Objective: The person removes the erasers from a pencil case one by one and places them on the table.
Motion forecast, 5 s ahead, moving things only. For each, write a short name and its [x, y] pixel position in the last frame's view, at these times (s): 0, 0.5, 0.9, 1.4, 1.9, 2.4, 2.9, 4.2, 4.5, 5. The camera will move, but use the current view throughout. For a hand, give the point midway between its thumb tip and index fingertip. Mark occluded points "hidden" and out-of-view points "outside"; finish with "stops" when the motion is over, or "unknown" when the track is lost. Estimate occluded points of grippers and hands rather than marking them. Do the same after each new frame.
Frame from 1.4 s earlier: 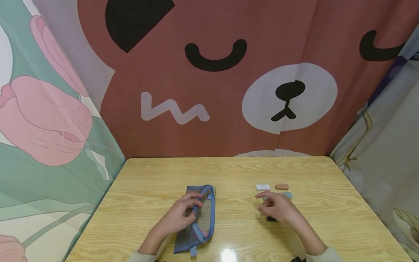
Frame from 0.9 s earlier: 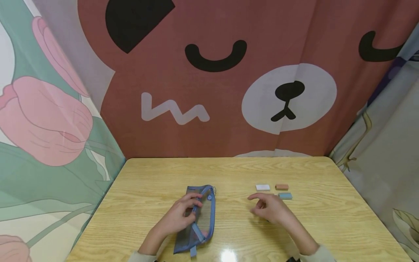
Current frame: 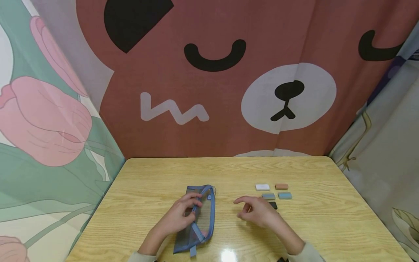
right hand: [237, 211] [232, 212] [226, 215] [218, 222] [209, 228] [205, 233] [203, 236] [209, 234] [211, 231] [216, 228]

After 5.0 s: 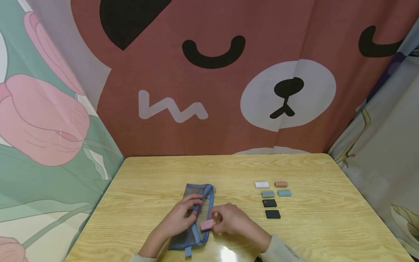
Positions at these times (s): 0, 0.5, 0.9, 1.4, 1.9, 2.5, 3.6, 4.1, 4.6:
blue mesh pencil case: [195, 216] [195, 215] [196, 215] [195, 215] [195, 214] [194, 215] [193, 206] stops
pink eraser: [207, 225] [213, 218] [219, 212] [233, 210] [248, 206] [262, 204] [281, 199] [286, 202] [288, 203]
left hand: [202, 209] [202, 207] [203, 207] [203, 206] [203, 206] [205, 215] [194, 198] [192, 197] [195, 200]
right hand: [215, 226] [221, 221] [226, 216] [240, 213] [255, 209] [269, 207] [288, 203] [293, 206] [296, 207]

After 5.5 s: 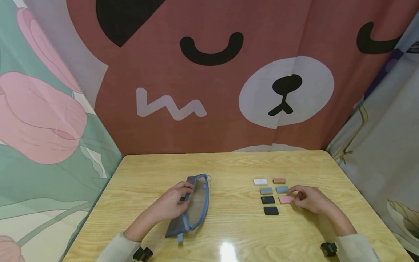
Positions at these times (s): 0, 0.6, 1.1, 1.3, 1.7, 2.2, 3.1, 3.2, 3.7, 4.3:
blue mesh pencil case: [192, 206] [193, 207] [193, 207] [194, 208] [195, 208] [196, 209] [200, 209] stops
left hand: [193, 199] [195, 200] [195, 200] [195, 201] [195, 200] [196, 201] [200, 201] [200, 201] [202, 201] [204, 201]
right hand: [292, 199] [290, 198] [282, 197] [276, 198] [265, 199] [249, 199] [224, 197] [222, 196] [211, 193] [206, 193]

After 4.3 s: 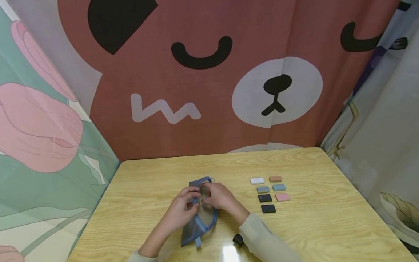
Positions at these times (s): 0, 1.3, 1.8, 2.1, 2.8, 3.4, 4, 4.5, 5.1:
blue mesh pencil case: [200, 212] [199, 212] [197, 211] [196, 210] [195, 209] [192, 210] [192, 210] [191, 211] [189, 212]
tan eraser: [204, 191] [202, 195] [204, 197] [206, 197] [214, 198] [218, 199] [226, 199] [234, 199] [246, 199]
right hand: [203, 194] [203, 200] [205, 199] [208, 199] [217, 200] [221, 200] [230, 202] [238, 202] [249, 202]

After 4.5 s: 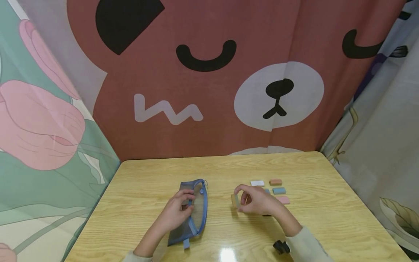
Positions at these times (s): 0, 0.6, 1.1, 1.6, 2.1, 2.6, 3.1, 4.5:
tan eraser: [235, 201] [247, 201] [258, 203] [269, 204] [275, 204] [280, 205] [285, 206] hidden
right hand: [238, 204] [250, 204] [260, 205] [271, 207] [277, 207] [283, 208] [287, 210] unknown

